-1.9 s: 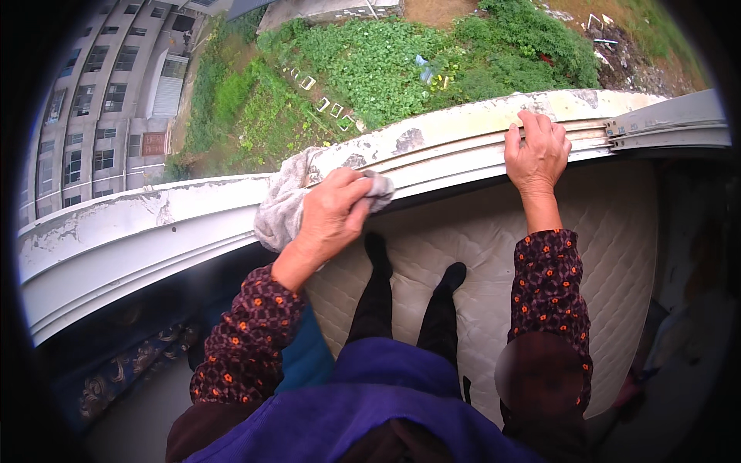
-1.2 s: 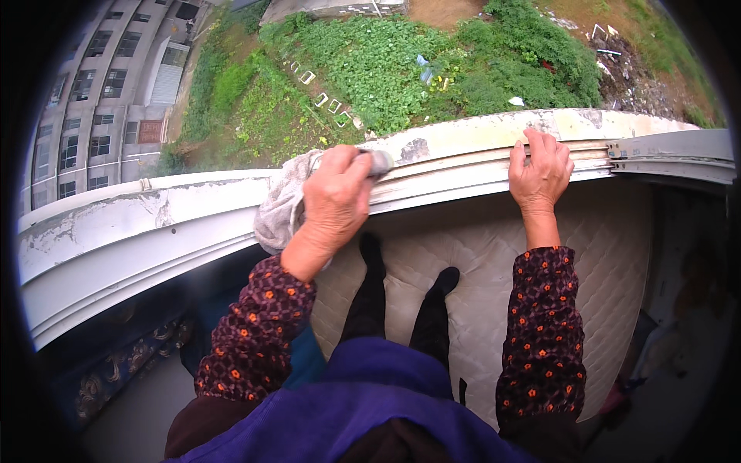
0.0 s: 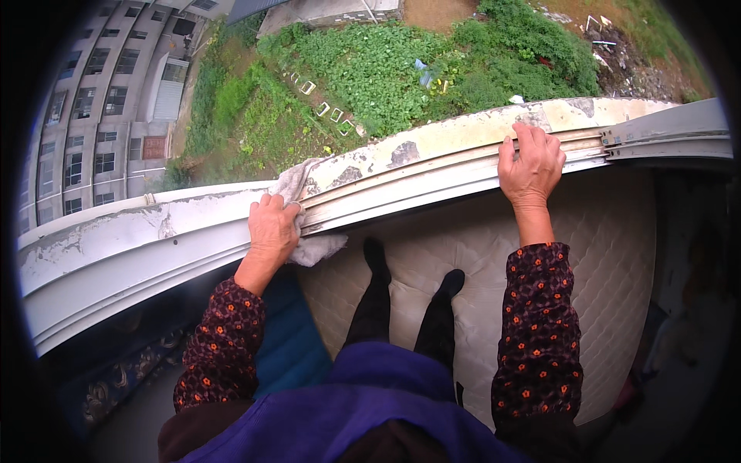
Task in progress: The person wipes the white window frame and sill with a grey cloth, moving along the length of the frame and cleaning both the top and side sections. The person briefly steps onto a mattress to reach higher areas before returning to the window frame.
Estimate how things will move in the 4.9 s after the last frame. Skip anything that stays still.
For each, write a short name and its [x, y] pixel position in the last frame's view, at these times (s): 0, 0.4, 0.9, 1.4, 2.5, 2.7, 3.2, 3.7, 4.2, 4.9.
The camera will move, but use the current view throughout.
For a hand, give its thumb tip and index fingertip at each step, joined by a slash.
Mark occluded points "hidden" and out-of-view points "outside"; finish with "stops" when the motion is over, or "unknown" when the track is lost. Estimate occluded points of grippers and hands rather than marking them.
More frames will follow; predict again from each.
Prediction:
grey cloth: [301, 220] [314, 209] [298, 218] [293, 208] [334, 190] [318, 235] [320, 189] [345, 217] [391, 172] [394, 170]
left hand: [295, 214]/[305, 203] [421, 182]/[433, 162] [292, 194]/[299, 181] [371, 207]/[383, 189] [406, 172]/[411, 162] [334, 197]/[333, 190] [493, 149]/[493, 144] [374, 184]/[374, 176] [571, 151]/[572, 142] [565, 178]/[581, 160]
right hand: [508, 141]/[515, 126] [511, 144]/[518, 128] [508, 143]/[516, 128] [512, 143]/[519, 128] [511, 136]/[514, 127] [508, 136]/[512, 131] [514, 134]/[522, 116] [519, 294]/[531, 279] [414, 342]/[419, 334] [412, 342]/[414, 334]

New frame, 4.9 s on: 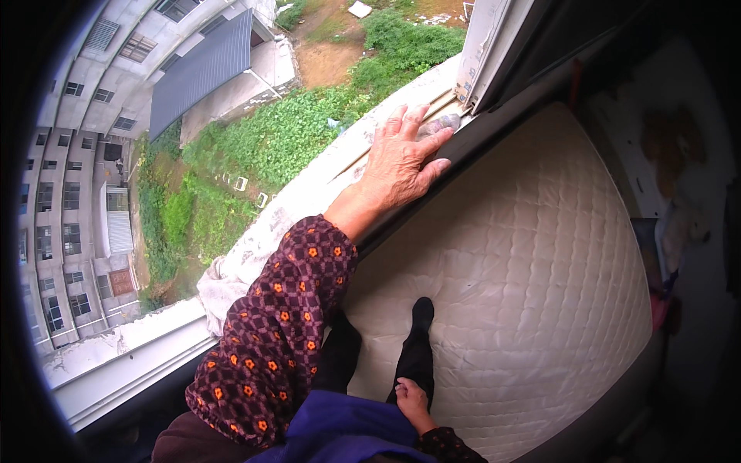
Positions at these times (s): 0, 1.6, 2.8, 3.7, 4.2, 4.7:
grey cloth: [269, 241] hidden [278, 280] [236, 285] [262, 279] [294, 273]
right hand: [400, 388]/[399, 379] [407, 238]/[416, 225] [349, 275]/[352, 271] [368, 286]/[381, 280] [339, 295]/[341, 290] [339, 268]/[333, 266]

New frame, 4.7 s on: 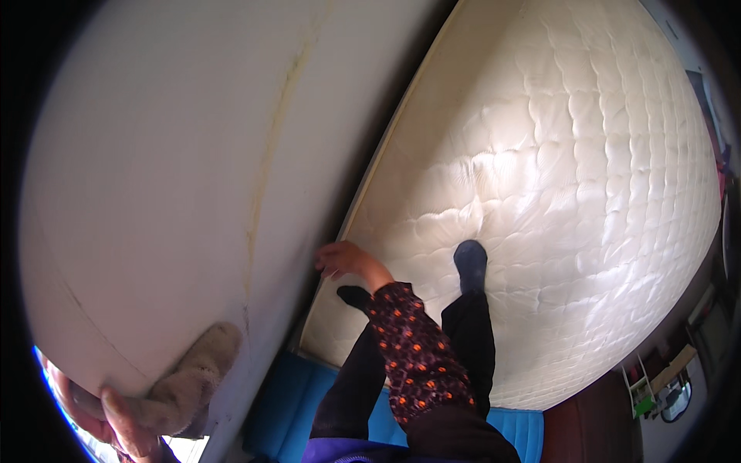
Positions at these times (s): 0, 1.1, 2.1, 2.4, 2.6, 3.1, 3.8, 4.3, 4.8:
grey cloth: [188, 384] [206, 370] [208, 362] [195, 366] [189, 397] [135, 406] [96, 431] [130, 365] [138, 363]
left hand: [98, 398]/[56, 353] [131, 394]/[97, 365] [114, 372]/[77, 340] [108, 371]/[70, 343] [150, 397]/[112, 384] [174, 383]/[138, 369] unknown
right hand: [325, 242]/[320, 239] [511, 40]/[520, 22] [517, 106]/[524, 87] [365, 181]/[361, 169] [336, 255]/[334, 238] [422, 325]/[419, 295] outside [582, 431]/[509, 364] [654, 335]/[615, 205]

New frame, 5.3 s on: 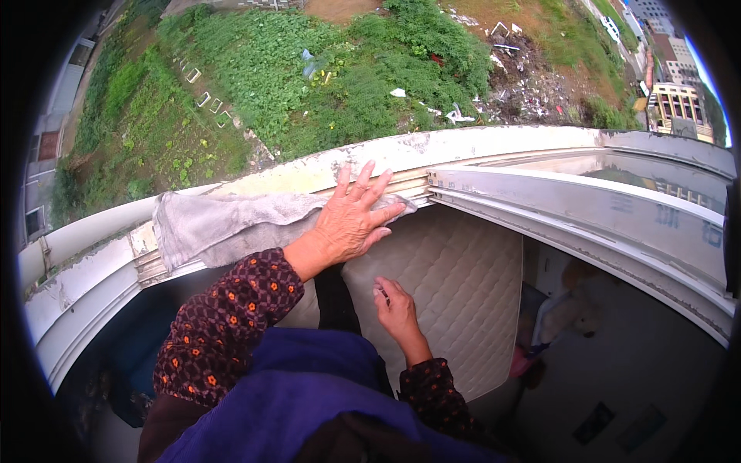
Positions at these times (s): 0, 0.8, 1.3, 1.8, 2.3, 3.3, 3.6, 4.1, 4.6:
grey cloth: [243, 227] [260, 224] [260, 222] [243, 222] [264, 223] [254, 218] [257, 222] [198, 231] [153, 230]
left hand: [386, 233]/[398, 208] [416, 201]/[426, 188] [417, 191]/[425, 175] [357, 210]/[363, 196] [420, 195]/[425, 186] [379, 207]/[390, 198] [406, 205]/[416, 193] [268, 244]/[277, 229] [163, 270]/[165, 261]
right hand: [377, 291]/[378, 278] [381, 293]/[381, 282] [379, 295]/[379, 285] [376, 295]/[376, 286] [373, 304]/[373, 294] [372, 298]/[371, 289] [372, 299]/[371, 291] [353, 293]/[354, 286] [320, 302]/[322, 294]

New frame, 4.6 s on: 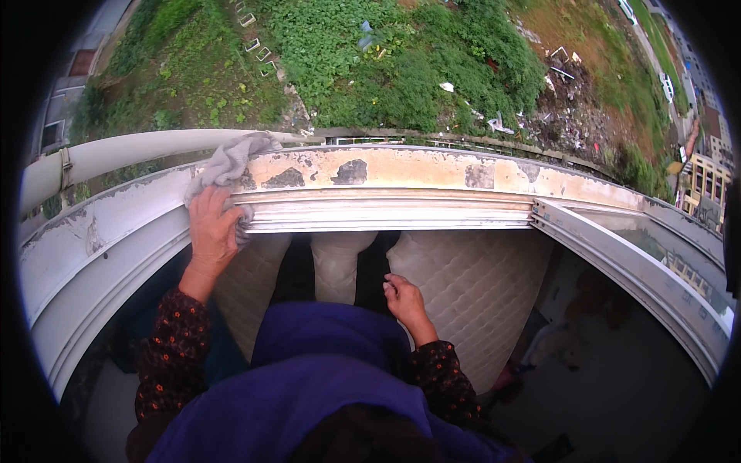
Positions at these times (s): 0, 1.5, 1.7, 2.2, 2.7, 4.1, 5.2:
grey cloth: [229, 171] [316, 206] [327, 202] [307, 188] [302, 192] [208, 268] [288, 217]
left hand: [230, 220]/[238, 210] [287, 303]/[289, 295] [301, 283]/[306, 272] [286, 293]/[290, 286] [264, 308]/[268, 301] [256, 289]/[207, 243] [289, 221]/[306, 211]
right hand: [387, 284]/[389, 275] [309, 230]/[310, 207] [334, 216]/[348, 197] [276, 242]/[272, 231] [262, 244]/[266, 237] [227, 298]/[226, 290] [239, 205]/[235, 201]

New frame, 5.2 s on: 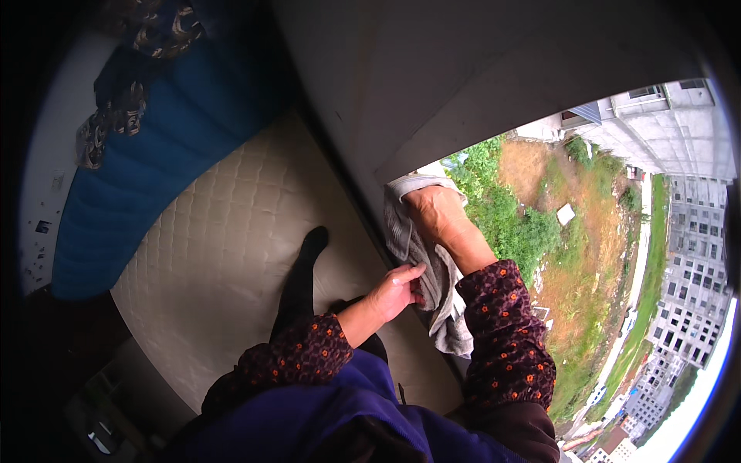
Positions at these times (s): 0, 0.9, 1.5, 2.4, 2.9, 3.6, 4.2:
grey cloth: [426, 260] [466, 226] [454, 254] [443, 309] [447, 296] [429, 275] [451, 285]
left hand: [421, 262]/[435, 270] [442, 254]/[454, 258] [440, 290]/[447, 288] [430, 301]/[434, 300] [425, 294]/[429, 294] [394, 291]/[404, 282] [364, 322]/[387, 314]
right hand: [409, 205]/[410, 199] [483, 205]/[485, 192] [454, 232]/[457, 218] [409, 200]/[408, 195] [469, 214]/[469, 204] [480, 262]/[482, 259] [483, 295]/[482, 289]

